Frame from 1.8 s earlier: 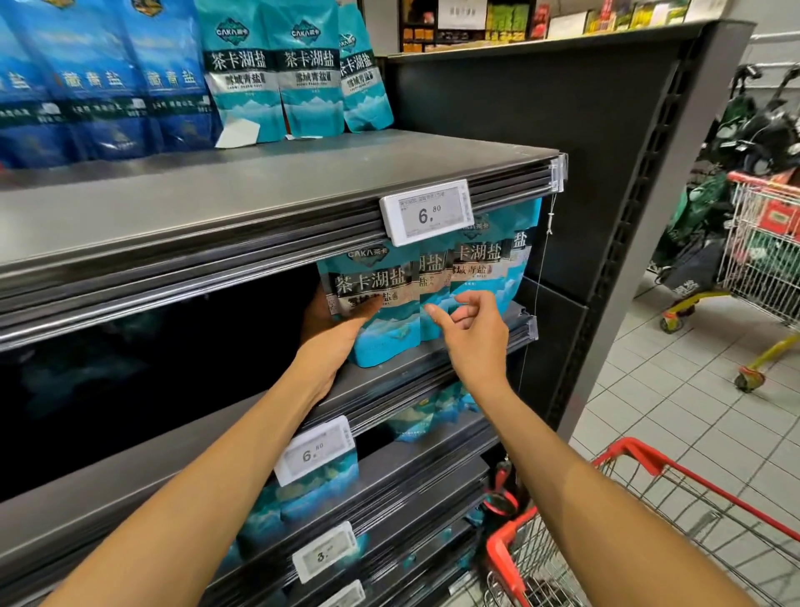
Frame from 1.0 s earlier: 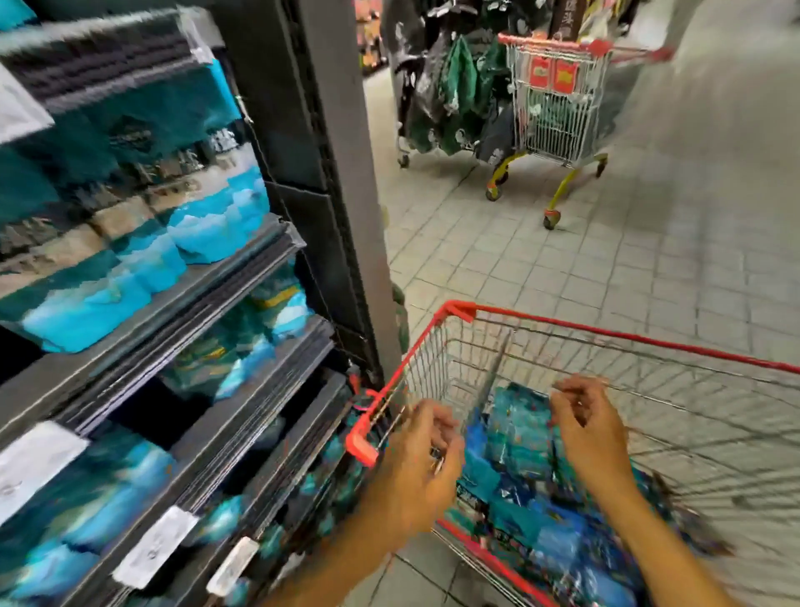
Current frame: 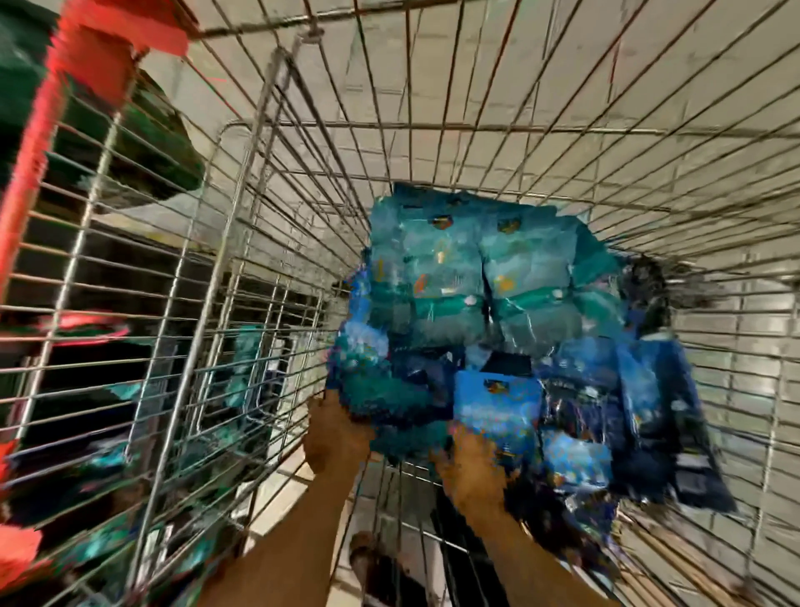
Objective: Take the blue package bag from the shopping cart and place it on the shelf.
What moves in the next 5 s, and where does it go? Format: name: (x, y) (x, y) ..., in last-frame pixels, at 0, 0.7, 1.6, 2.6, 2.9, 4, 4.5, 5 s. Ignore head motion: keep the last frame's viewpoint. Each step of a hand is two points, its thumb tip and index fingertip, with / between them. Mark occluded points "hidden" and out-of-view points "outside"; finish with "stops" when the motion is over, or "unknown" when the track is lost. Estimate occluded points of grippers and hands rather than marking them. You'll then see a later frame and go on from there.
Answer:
teal Caka salt pouch: (379, 398) (403, 440) hidden hidden hidden hidden hidden hidden
teal Caka salt pouch: (415, 441) (535, 489) hidden hidden hidden hidden hidden hidden
left hand: (366, 420)/(350, 404) (402, 413)/(391, 395) unknown
right hand: (436, 448)/(447, 422) (554, 403)/(545, 391) unknown

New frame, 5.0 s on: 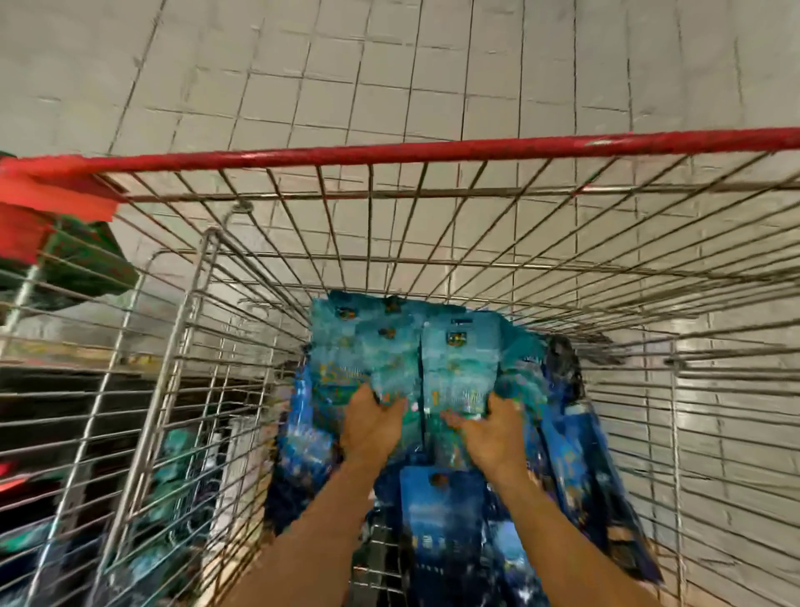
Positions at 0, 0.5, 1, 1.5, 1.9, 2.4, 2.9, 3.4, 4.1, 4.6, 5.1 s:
light teal lake salt pouch: (390, 375) (300, 516) hidden hidden hidden hidden hidden hidden hidden hidden hidden
light teal lake salt pouch: (460, 375) (505, 541) hidden hidden hidden hidden hidden hidden hidden hidden hidden
light teal lake salt pouch: (335, 344) (335, 344) (335, 344) (335, 344) (335, 344) (335, 344) (335, 344) (335, 344) (335, 344) (335, 344) (342, 361)
light teal lake salt pouch: hidden hidden hidden hidden hidden hidden hidden hidden (442, 362) (442, 362) (460, 374)
left hand: (407, 400)/(396, 406) (309, 562)/(280, 494) unknown
right hand: (442, 414)/(463, 412) outside/(537, 475) unknown

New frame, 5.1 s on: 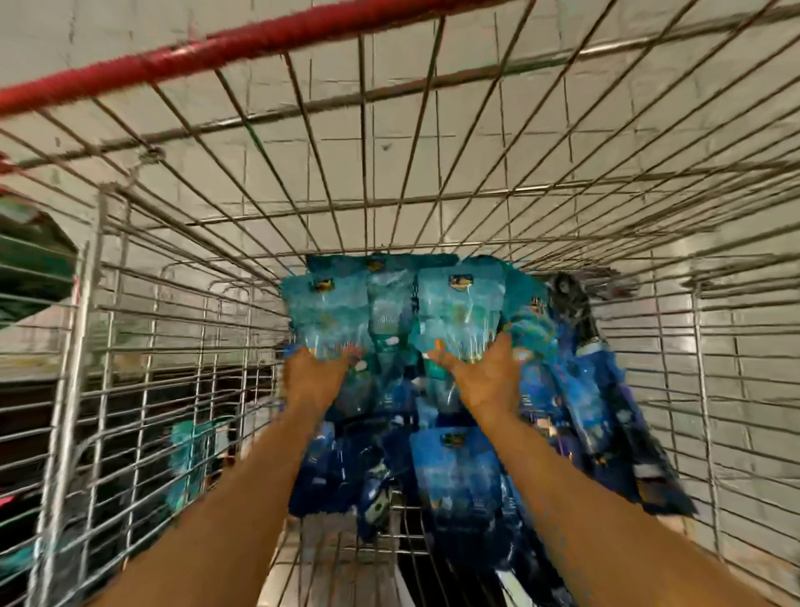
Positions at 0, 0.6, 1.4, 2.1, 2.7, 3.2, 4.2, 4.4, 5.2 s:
light teal lake salt pouch: (330, 332) (267, 464) hidden hidden hidden hidden hidden hidden hidden
light teal lake salt pouch: (459, 328) (506, 454) hidden hidden hidden hidden hidden hidden hidden
left hand: (357, 350)/(332, 349) (320, 479)/(291, 428) unknown
right hand: (432, 347)/(488, 341) (476, 473)/(536, 372) unknown

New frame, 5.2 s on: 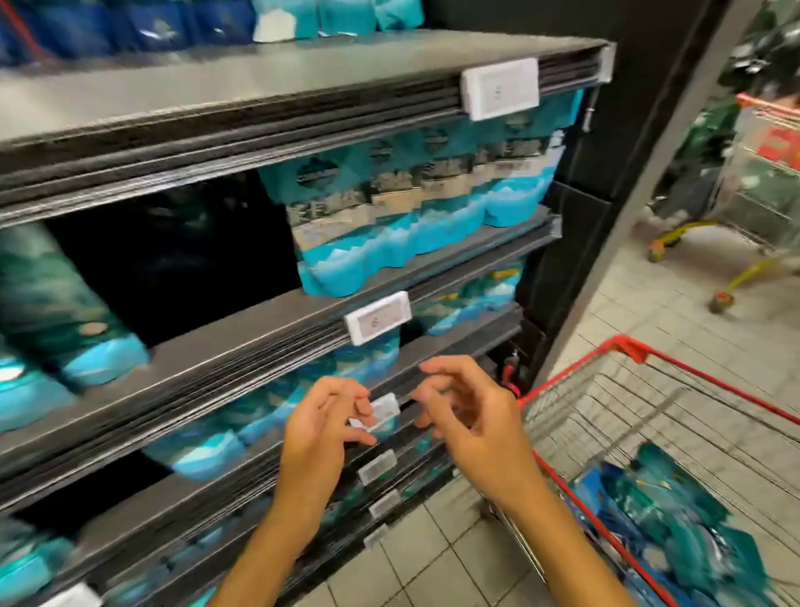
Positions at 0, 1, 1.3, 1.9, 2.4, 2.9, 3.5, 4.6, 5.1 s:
light teal lake salt pouch: hidden (667, 490) (664, 491) (669, 490) (705, 444) (505, 369) (205, 416) (229, 308) (209, 298)
teal Caka salt pouch: hidden (723, 549) (718, 551) (735, 563) (791, 520) (600, 409) (283, 377) outside outside
left hand: (349, 390)/(368, 402) (658, 510)/(630, 499) (670, 516)/(626, 485) (658, 517)/(648, 498) (700, 466)/(681, 444) (496, 370)/(484, 361) (218, 380)/(224, 347) (211, 301)/(205, 297) (196, 282)/(192, 276)
right hand: (419, 390)/(420, 372) (715, 576)/(721, 588) (718, 550)/(762, 595) (731, 560)/(743, 582) (791, 509)/(753, 511) (594, 420)/(575, 391) (274, 373)/(266, 351) outside outside

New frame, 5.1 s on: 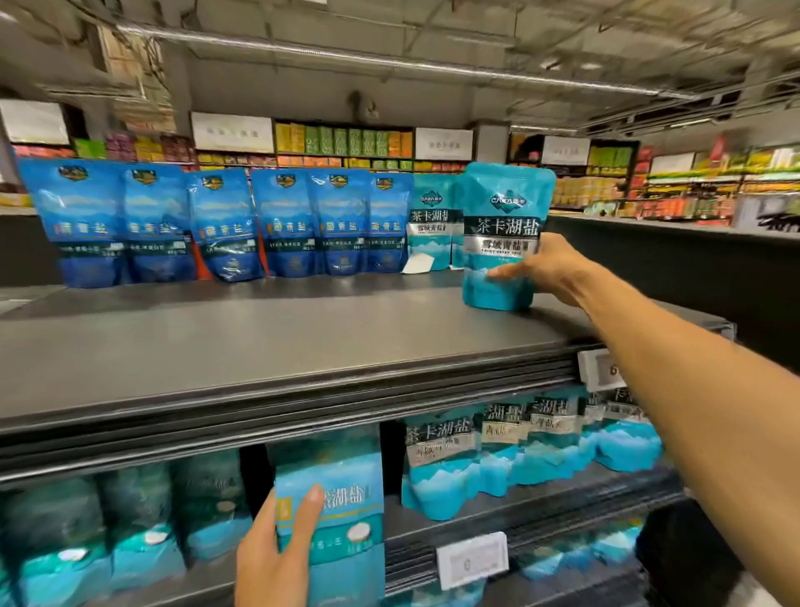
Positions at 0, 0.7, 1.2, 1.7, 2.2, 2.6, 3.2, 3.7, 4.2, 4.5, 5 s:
light teal lake salt pouch: (329, 519) (407, 536) (426, 216) (423, 217) (430, 228) (437, 231) (395, 320) (342, 595) (304, 457) (288, 460) (280, 471)
teal Caka salt pouch: (504, 238) (502, 234) (503, 232) (519, 227) stops
left hand: (318, 487)/(318, 481) (386, 563)/(388, 520) (422, 206)/(422, 206) (419, 204)/(417, 207) (422, 217)/(422, 214) (430, 218)/(429, 219) (385, 309)/(388, 299) (202, 567)/(267, 584) outside outside outside
right hand: (488, 275)/(495, 255) (487, 272)/(491, 249) (496, 266)/(506, 245) (511, 257)/(522, 240) (518, 257)/(527, 243) (511, 241)/(519, 232) (376, 361)/(372, 326) outside/(330, 591) (298, 470)/(322, 436) (269, 469)/(298, 433) (276, 493)/(301, 508)

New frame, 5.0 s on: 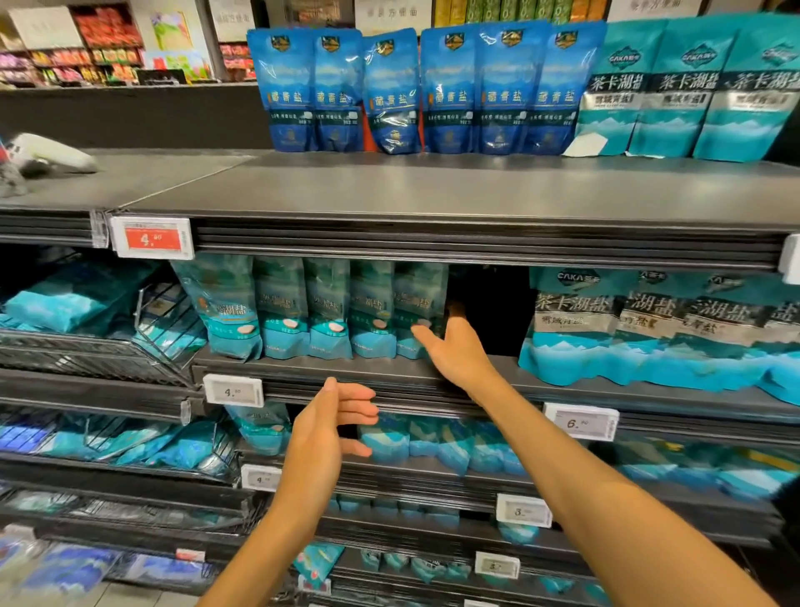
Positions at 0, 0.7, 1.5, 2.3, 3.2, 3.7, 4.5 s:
teal Caka salt pouch: hidden hidden outside outside outside outside (612, 32)
left hand: (329, 380)/(371, 396) (722, 490)/(762, 546) outside outside outside outside (618, 51)/(616, 42)
right hand: (415, 325)/(433, 339) outside outside outside outside outside outside

